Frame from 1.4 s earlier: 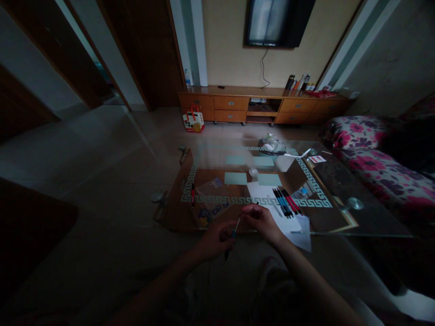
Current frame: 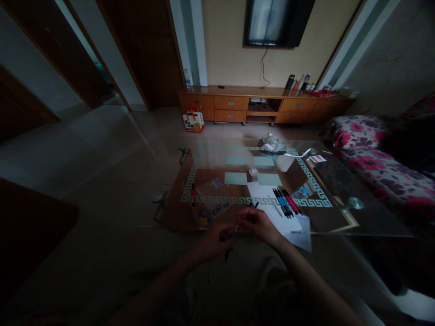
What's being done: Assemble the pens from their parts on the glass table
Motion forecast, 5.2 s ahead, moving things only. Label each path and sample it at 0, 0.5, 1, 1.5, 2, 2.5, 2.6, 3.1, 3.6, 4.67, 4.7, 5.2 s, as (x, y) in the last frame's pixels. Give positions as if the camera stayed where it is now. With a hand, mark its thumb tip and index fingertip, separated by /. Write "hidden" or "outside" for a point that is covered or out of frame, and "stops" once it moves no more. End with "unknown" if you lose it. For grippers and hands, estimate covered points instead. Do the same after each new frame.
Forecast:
blue pen barrel: (230, 243) (230, 243) (231, 247) (231, 236) (226, 235) (226, 235) (226, 235) (224, 237) (221, 236) (225, 226) stops
thin pen refill: (236, 226) (236, 228) (234, 229) (233, 218) (229, 215) (228, 217) (228, 217) (228, 218) (229, 225) hidden hidden hidden
black pen front section: (256, 205) (256, 205) (256, 205) (256, 205) (256, 205) (256, 205) (256, 205) (253, 210) (238, 220) (232, 225) stops
left hand: (235, 242)/(238, 230) (236, 243)/(239, 231) (236, 247)/(238, 238) (237, 234)/(237, 224) (231, 233)/(232, 224) (231, 232)/(232, 223) (231, 232)/(232, 223) (229, 233)/(231, 224) (222, 237)/(231, 228) (223, 232)/(228, 222) stops
right hand: (239, 223)/(238, 216) (238, 224)/(236, 217) (236, 232)/(233, 219) (249, 209)/(251, 201) (258, 209)/(257, 196) (250, 217)/(254, 199) (250, 216)/(254, 200) (260, 204)/(255, 201) (247, 213)/(246, 210) (242, 221)/(241, 217) stops

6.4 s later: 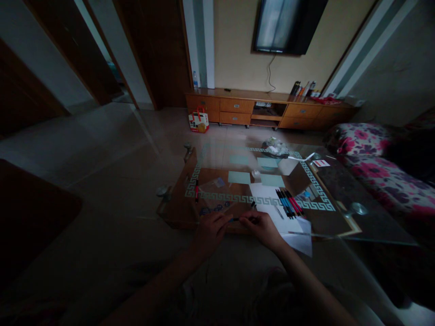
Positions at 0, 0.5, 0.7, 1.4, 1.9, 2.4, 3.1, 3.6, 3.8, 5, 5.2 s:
black pen front section: (238, 219) (239, 220) (238, 217) (239, 220) (239, 220) (238, 220) (237, 221) (237, 222) (237, 222) (239, 206) (239, 206)
right hand: (241, 219)/(240, 222) (244, 215)/(244, 228) (243, 218)/(242, 214) (242, 222)/(243, 220) (241, 223)/(243, 221) (241, 223)/(241, 221) (241, 222)/(243, 227) (241, 222)/(240, 227) (241, 223)/(240, 227) (250, 219)/(250, 201) (250, 220)/(251, 202)

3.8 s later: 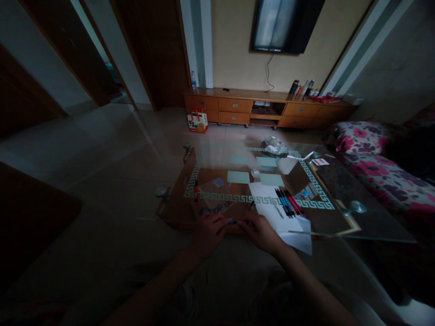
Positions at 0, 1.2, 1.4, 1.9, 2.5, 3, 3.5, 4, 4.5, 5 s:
black pen front section: (236, 222) (238, 206) (238, 206) (239, 206) (242, 208) (242, 209) (242, 209) (242, 210) hidden hidden
black pen grip sleeve: (252, 204) (252, 204) (252, 204) (252, 203) (256, 201) (256, 202) (253, 203) (250, 205) (244, 210) (243, 214)
right hand: (240, 223)/(239, 227) (249, 219)/(249, 201) (249, 220)/(250, 201) (254, 210)/(252, 198) (254, 206)/(257, 196) (255, 206)/(259, 198) (257, 204)/(258, 198) (253, 206)/(254, 200) (249, 209)/(250, 202) (246, 213)/(246, 207)

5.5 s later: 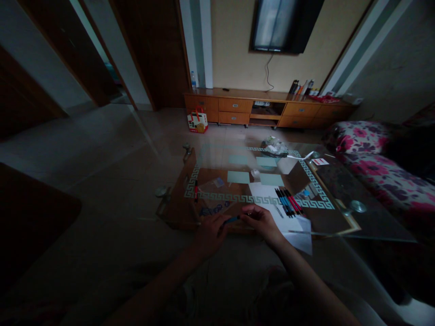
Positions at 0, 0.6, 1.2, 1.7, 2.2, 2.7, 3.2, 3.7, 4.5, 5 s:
blue pen barrel: (230, 220) (227, 223) (229, 224) (227, 224) (225, 229) (226, 232) (224, 218) (221, 212) (221, 215) (221, 219)
black pen grip sleeve: (240, 216) (233, 222) (236, 223) (234, 222) (231, 228) (232, 231) (231, 215) (228, 208) (228, 212) (229, 216)
silver pen tip: hidden hidden hidden hidden hidden hidden hidden hidden (250, 204) (244, 212)
left hand: (226, 226)/(233, 217) (230, 225)/(234, 216) (230, 226)/(233, 222) (230, 226)/(232, 222) (227, 231)/(232, 218) (226, 236)/(232, 224) (226, 221)/(229, 216) (223, 215)/(226, 212) (221, 218)/(224, 214) (222, 222)/(225, 217)
right hand: (242, 217)/(243, 211) (237, 227)/(236, 220) (235, 229)/(236, 223) (238, 225)/(238, 222) (235, 230)/(234, 230) (233, 235)/(234, 235) (242, 218)/(242, 213) (250, 216)/(252, 200) (255, 211)/(249, 203) (246, 212)/(246, 212)

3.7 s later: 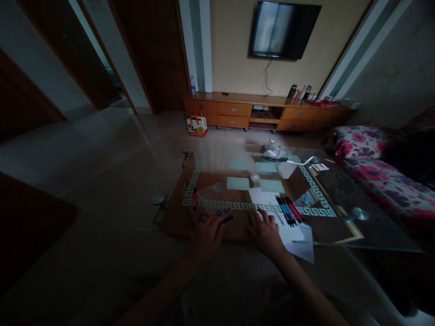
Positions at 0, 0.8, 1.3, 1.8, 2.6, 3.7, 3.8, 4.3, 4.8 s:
blue pen barrel: (220, 223) (220, 225) (220, 230) (220, 229) (222, 231) stops
black pen grip sleeve: (228, 218) (227, 222) (228, 227) (228, 227) (230, 230) stops
silver pen tip: hidden (250, 214) (243, 223) (239, 226) (237, 229) stops
left hand: (222, 225)/(225, 222) (220, 229)/(224, 224) (221, 233)/(224, 228) (221, 234)/(225, 228) (223, 235)/(226, 230) stops
right hand: (250, 225)/(252, 209) (255, 221)/(249, 212) (246, 222)/(246, 222) (241, 228)/(240, 225) (239, 231)/(238, 227) (240, 228)/(241, 241) (242, 227)/(241, 240) (239, 230)/(240, 234) (239, 232)/(240, 231)

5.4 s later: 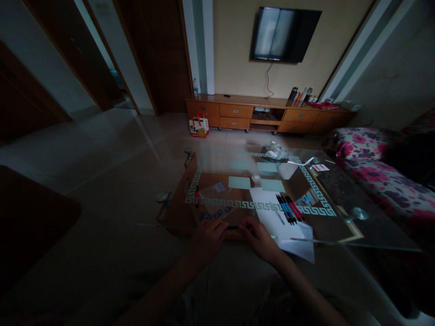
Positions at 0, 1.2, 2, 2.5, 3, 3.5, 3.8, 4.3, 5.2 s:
blue pen barrel: (225, 227) (235, 223) (242, 228) (240, 234) (239, 234) (247, 226) (284, 199) hidden hidden
black pen grip sleeve: (232, 227) (245, 220) (247, 217) (244, 220) (243, 221) (247, 211) (282, 189) hidden hidden
silver pen tip: (239, 227) hidden hidden (246, 212) (245, 212) (247, 201) hidden hidden hidden
left hand: (226, 231)/(230, 225) (226, 230)/(231, 223) (231, 248)/(241, 230) (235, 256)/(240, 238) (234, 257)/(239, 241) (239, 253)/(243, 230) (231, 241)/(237, 225) (212, 213)/(212, 207) (200, 204)/(201, 202)
right hand: (241, 225)/(242, 230) (253, 213)/(250, 225) (251, 215)/(247, 219) (245, 219)/(241, 224) (244, 220)/(240, 224) (249, 220)/(247, 212) (284, 199)/(282, 196) (302, 208)/(300, 206) (301, 208)/(296, 205)

